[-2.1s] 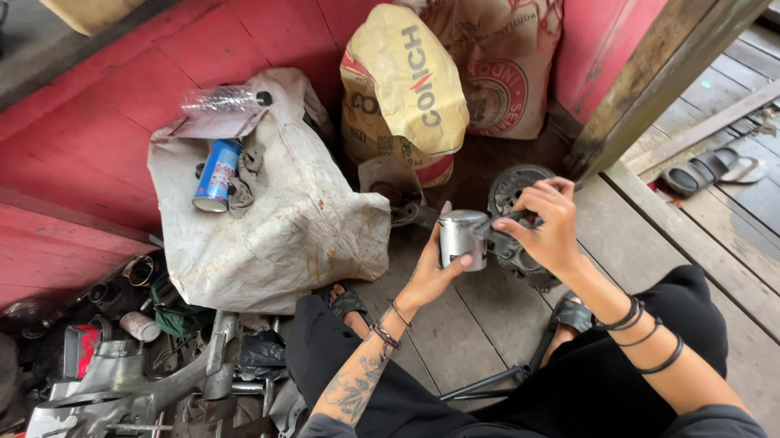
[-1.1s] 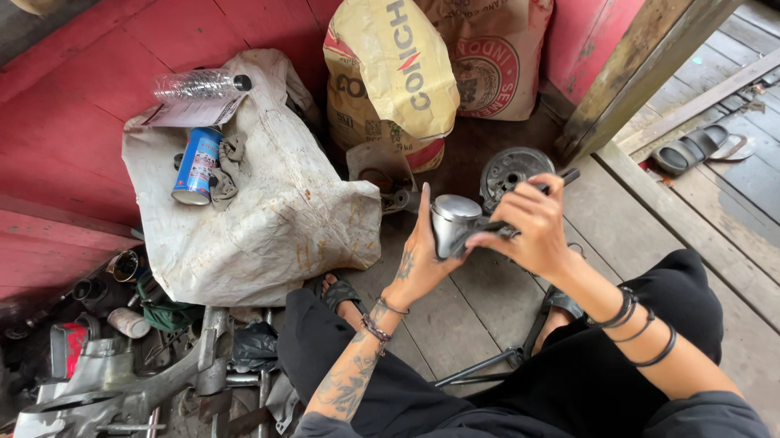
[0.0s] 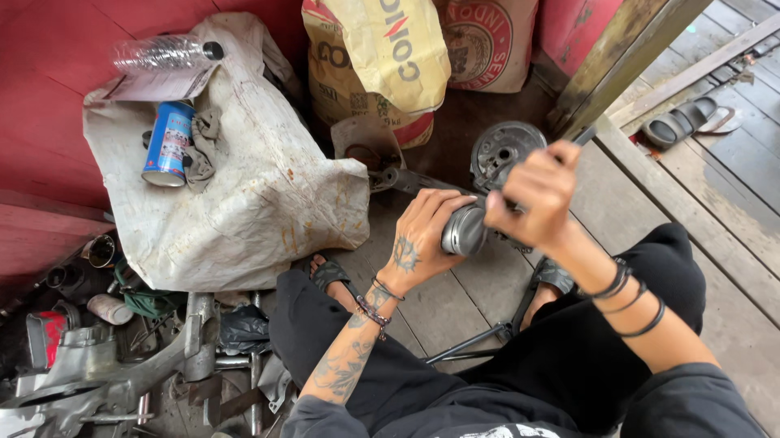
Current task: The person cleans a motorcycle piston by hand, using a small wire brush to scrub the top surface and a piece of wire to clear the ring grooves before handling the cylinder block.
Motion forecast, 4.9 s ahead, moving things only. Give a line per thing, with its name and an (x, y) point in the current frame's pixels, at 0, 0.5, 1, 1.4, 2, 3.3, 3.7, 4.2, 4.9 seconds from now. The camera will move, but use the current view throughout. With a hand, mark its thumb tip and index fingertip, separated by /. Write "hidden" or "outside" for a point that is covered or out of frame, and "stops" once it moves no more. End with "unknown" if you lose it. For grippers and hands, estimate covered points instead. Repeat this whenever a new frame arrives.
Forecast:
silver metal piston: (463, 230) (463, 232) (465, 236) (459, 232) (454, 231) (448, 226) (452, 232) (459, 239) (462, 238)
small black-handled wire brush: (534, 186) (515, 208) (531, 188) (512, 212) (520, 204) (536, 177) (519, 207) (532, 187) (529, 192)
left hand: (467, 238)/(473, 197) (460, 236)/(474, 203) (470, 244)/(474, 209) (464, 241)/(470, 204) (467, 240)/(466, 204) (464, 245)/(456, 190) (464, 248)/(463, 194) (457, 248)/(472, 205) (452, 249)/(476, 207)
right hand: (487, 189)/(516, 206) (473, 221)/(502, 231) (493, 188)/(522, 199) (470, 227)/(500, 235) (477, 222)/(505, 229) (501, 181)/(528, 191) (482, 218)/(508, 227) (501, 188)/(526, 200) (487, 205)/(516, 222)

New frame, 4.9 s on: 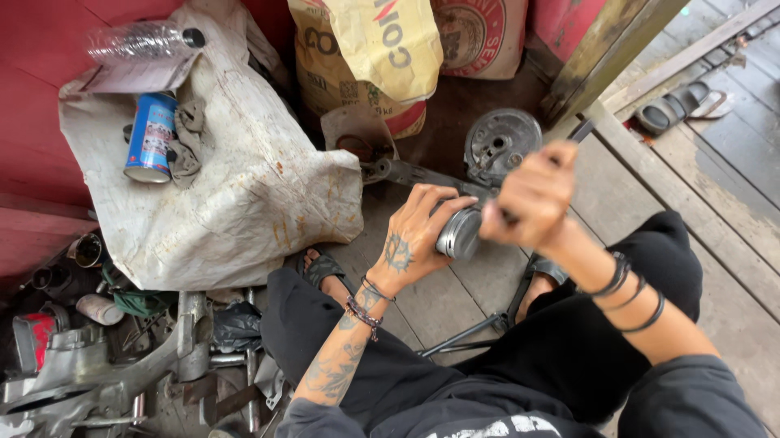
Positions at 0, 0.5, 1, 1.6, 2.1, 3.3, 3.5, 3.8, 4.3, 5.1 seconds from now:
silver metal piston: (458, 232) (458, 235) (454, 230) (449, 226) (445, 223) (461, 242) (467, 247) (465, 241) (460, 245) (459, 271)
small black-handled wire brush: (526, 185) (531, 180) (505, 206) (507, 207) (523, 188) (512, 205) (527, 182) (527, 185) (522, 194) (500, 233)
left hand: (448, 244)/(472, 201) (447, 242)/(470, 206) (442, 239)/(467, 203) (463, 237)/(463, 197) (456, 241)/(459, 192) (464, 261)/(483, 207) (470, 266)/(487, 214) (469, 260)/(484, 207) (456, 275)/(470, 215) (469, 304)/(478, 258)
right hand: (484, 199)/(512, 216) (495, 176)/(522, 190) (462, 220)/(491, 228) (464, 221)/(494, 228) (487, 188)/(513, 205) (475, 219)/(500, 231) (494, 188)/(518, 201) (484, 195)/(510, 207) (486, 201)/(514, 213) (474, 246)/(493, 253)

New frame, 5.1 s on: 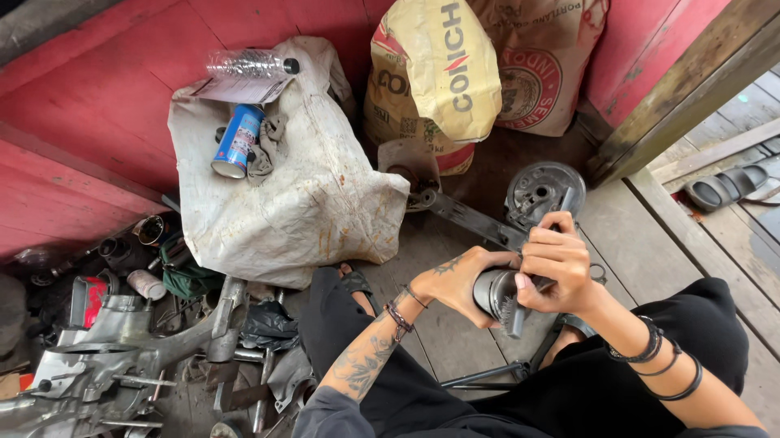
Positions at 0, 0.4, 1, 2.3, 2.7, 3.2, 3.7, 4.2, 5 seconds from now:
silver metal piston: (496, 293) (500, 287) (494, 276) (496, 269) (489, 269) (494, 270) (486, 264) (488, 262) (478, 251)
small black-handled wire brush: (541, 263) (554, 244) (555, 248) (569, 214) (550, 242) (558, 225) (548, 248) (556, 224) (542, 213)
left hand: (502, 325)/(516, 285) (504, 321)/(515, 275) (502, 308)/(513, 264) (501, 301)/(515, 250) (499, 303)/(510, 253) (502, 300)/(511, 252) (496, 296)/(506, 241) (503, 290)/(508, 237) (490, 278)/(486, 229)
right hand: (514, 270)/(531, 282) (525, 244)/(545, 261) (529, 253)/(546, 267) (549, 207)/(568, 229) (526, 241)/(544, 262) (535, 220)/(551, 236) (522, 248)/(538, 269) (532, 213)/(556, 235) (504, 210)/(531, 228)

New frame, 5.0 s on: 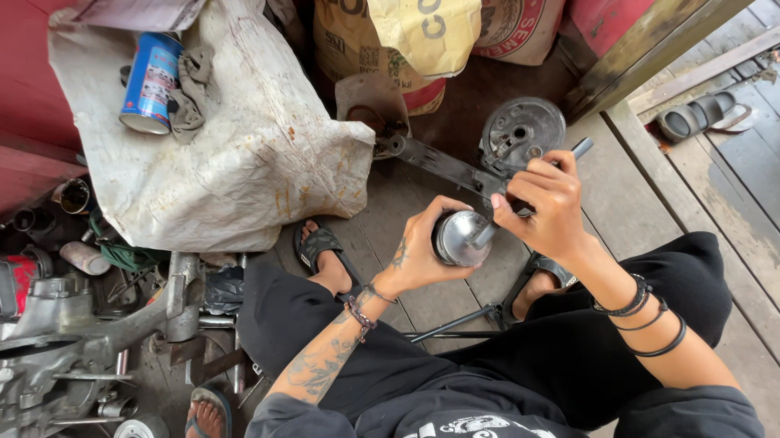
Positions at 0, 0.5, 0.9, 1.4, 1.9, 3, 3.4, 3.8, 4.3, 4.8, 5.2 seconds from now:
silver metal piston: (461, 237) (412, 194) (402, 181) (398, 181) (396, 184) (419, 190) (435, 186) (468, 188) (497, 194) (485, 188) (491, 191)
small black-handled wire brush: (531, 192) (492, 179) (476, 194) (474, 200) (472, 198) (485, 195) (500, 218) (534, 196) (565, 180) (560, 176) (556, 177)
left hand: (475, 267)/(469, 212) (432, 205)/(410, 166) (419, 183)/(399, 157) (422, 186)/(394, 159) (418, 188)/(391, 163) (433, 191)/(417, 165) (442, 200)/(431, 153) (465, 201)/(474, 153) (510, 221)/(512, 161) (464, 156)/(503, 147) (470, 154)/(506, 142)
right hand: (490, 190)/(518, 208) (480, 181)/(474, 181) (468, 200)/(465, 193) (467, 201)/(460, 198) (464, 199)/(459, 198) (474, 197)/(471, 196) (483, 222)/(478, 219) (509, 207)/(515, 202) (542, 183)/(546, 184) (535, 176)/(538, 190) (526, 183)/(539, 182)

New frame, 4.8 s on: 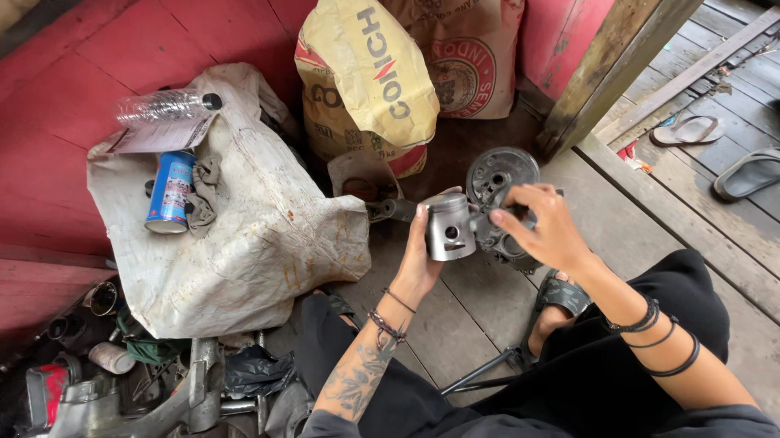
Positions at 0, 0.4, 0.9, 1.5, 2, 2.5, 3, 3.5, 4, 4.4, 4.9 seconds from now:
silver metal piston: (448, 226) (453, 229) (456, 233) (446, 241) (446, 242) (443, 239) (422, 227) (468, 202) (460, 219) (451, 222) (450, 225)
small black-handled wire brush: (514, 204) (514, 206) (507, 209) (518, 208) (511, 214) (505, 228) (533, 199) (529, 206) (550, 195) (544, 202) (530, 218)
left hand: (422, 202)/(458, 187) (425, 199)/(460, 182) (423, 202)/(466, 192) (420, 206)/(459, 200) (423, 206)/(464, 204) (421, 203)/(462, 200) (399, 201)/(430, 200) (451, 215)/(463, 207) (459, 232)/(464, 202) (429, 203)/(453, 207) (433, 214)/(449, 211)
right hand: (491, 209)/(499, 220) (487, 216)/(501, 212) (486, 217)/(503, 218) (490, 215)/(509, 210) (489, 219)/(501, 221) (473, 243)/(494, 236) (520, 194)/(510, 209) (488, 216)/(497, 198) (521, 205)/(534, 206) (503, 217)/(531, 210) (487, 239)/(515, 223)

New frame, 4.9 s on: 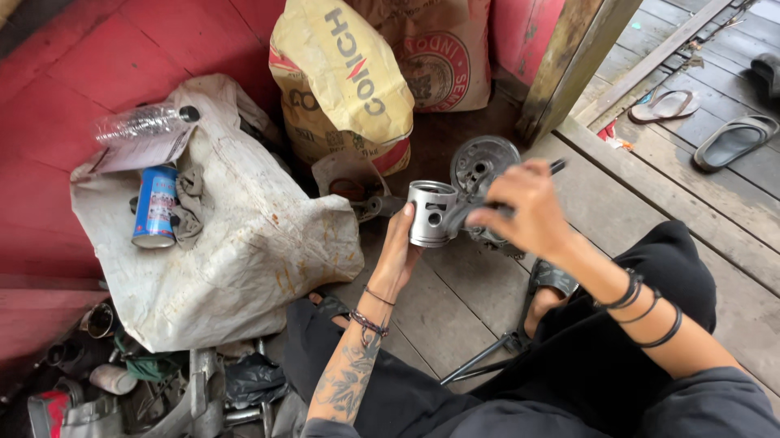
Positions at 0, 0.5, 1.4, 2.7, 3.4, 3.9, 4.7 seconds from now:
left hand: (411, 204)/(428, 201) (429, 195)/(411, 187) (436, 218)/(405, 182) (436, 223)/(411, 188) (435, 222)/(414, 193) (435, 218)/(416, 193) (436, 216)/(412, 180)
right hand: (464, 222)/(490, 204) (456, 235)/(480, 212) (465, 220)/(490, 195) (461, 227)/(486, 204) (462, 225)/(488, 200) (457, 234)/(480, 210) (453, 236)/(479, 213)

